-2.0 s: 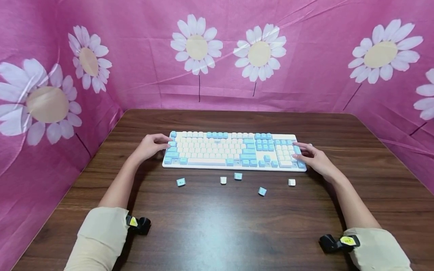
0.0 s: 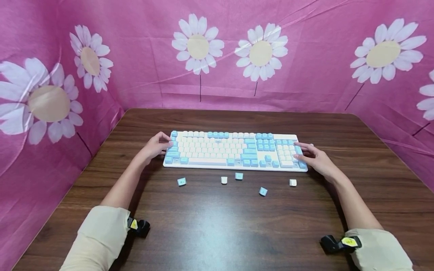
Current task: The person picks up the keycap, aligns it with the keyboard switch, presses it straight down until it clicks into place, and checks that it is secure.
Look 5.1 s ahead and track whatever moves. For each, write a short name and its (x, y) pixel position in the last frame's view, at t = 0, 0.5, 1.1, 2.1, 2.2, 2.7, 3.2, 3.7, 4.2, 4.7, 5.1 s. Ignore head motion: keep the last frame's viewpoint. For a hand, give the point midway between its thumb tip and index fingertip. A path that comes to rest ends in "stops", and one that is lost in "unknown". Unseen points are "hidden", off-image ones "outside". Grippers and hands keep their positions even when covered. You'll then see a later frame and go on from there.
left hand: (174, 142) (174, 143) (173, 143) (173, 143) (173, 143) (172, 144) (173, 144) (170, 143) (169, 141) (180, 166) (183, 181)

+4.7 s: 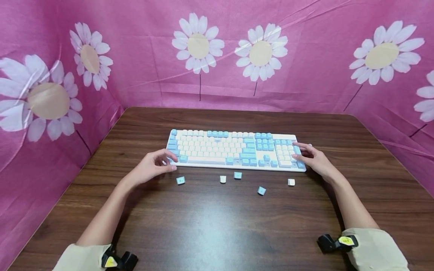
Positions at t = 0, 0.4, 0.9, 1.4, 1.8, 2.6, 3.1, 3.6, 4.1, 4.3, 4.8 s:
light blue small keycap: (180, 180) (180, 180) (184, 183) (185, 182) (183, 177) (177, 162) (175, 158) stops
left hand: (179, 165) (182, 180) (186, 185) (187, 184) (186, 180) (180, 164) (178, 159) stops

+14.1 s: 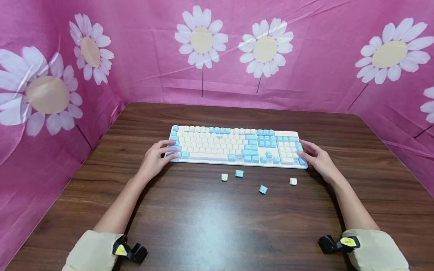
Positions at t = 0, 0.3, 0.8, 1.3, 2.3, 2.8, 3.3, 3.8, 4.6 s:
left hand: (180, 154) (180, 154) (180, 154) (181, 154) (178, 152) (176, 151) (174, 152) (175, 151) (174, 142)

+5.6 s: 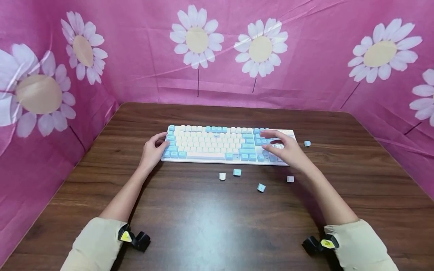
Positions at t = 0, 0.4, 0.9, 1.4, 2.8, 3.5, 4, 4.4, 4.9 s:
white keycap: (222, 176) (222, 176) (222, 176) (222, 177) (221, 171) (219, 148) (218, 133) (215, 129) (215, 130)
right hand: (267, 140) (241, 147) (226, 163) (226, 177) (225, 172) (222, 150) (222, 134) (220, 129) (219, 131)

